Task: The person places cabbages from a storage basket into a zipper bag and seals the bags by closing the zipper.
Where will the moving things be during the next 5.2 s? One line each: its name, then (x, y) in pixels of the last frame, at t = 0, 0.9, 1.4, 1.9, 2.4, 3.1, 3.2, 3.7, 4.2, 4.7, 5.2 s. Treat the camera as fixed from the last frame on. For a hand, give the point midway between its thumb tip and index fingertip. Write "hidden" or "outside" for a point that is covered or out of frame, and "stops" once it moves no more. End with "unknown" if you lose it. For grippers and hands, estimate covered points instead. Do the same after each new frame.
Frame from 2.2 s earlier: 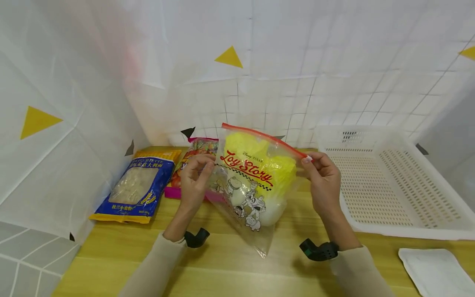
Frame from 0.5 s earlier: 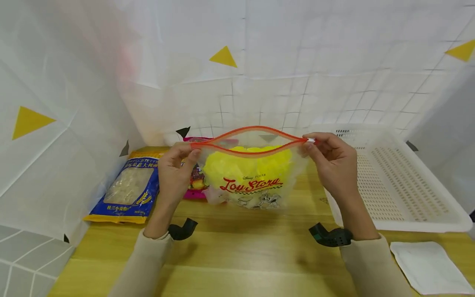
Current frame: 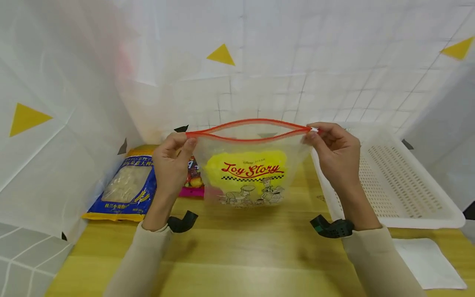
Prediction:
Toy Story zipper bag with cabbages: (249, 166) (246, 171) (245, 170) (243, 172) (243, 172) (243, 170) (243, 170) (242, 171) (244, 172) stops
left hand: (199, 140) (197, 142) (196, 136) (228, 132) (272, 130) (294, 137) (293, 137) (292, 138) (288, 138) (280, 137) (271, 137)
right hand: (312, 132) (309, 138) (307, 137) (302, 136) (302, 136) (295, 142) (294, 142) (294, 142) (297, 142) (300, 141) (304, 140)

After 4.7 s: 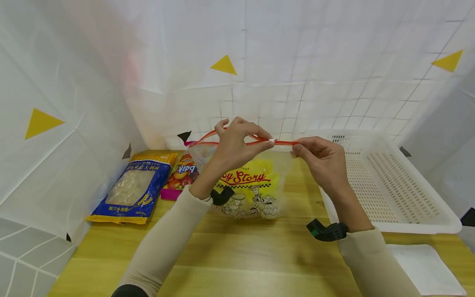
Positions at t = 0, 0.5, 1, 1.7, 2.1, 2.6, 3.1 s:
Toy Story zipper bag with cabbages: (243, 178) (244, 179) (244, 179) (245, 180) (249, 180) (253, 181) (259, 181)
left hand: (278, 142) (271, 142) (259, 142) (243, 142) (234, 143) (225, 144) (217, 143)
right hand: (298, 146) (302, 145) (306, 145) (308, 146) (313, 147) (319, 149) (325, 149)

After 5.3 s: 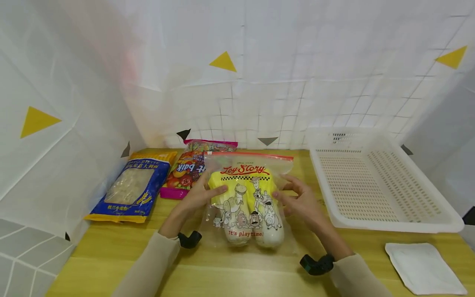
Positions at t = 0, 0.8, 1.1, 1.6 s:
Toy Story zipper bag with cabbages: (247, 202) (247, 213) stops
left hand: (228, 174) (221, 184) (219, 178) (241, 201)
right hand: (281, 184) (290, 190) (292, 182) (265, 199)

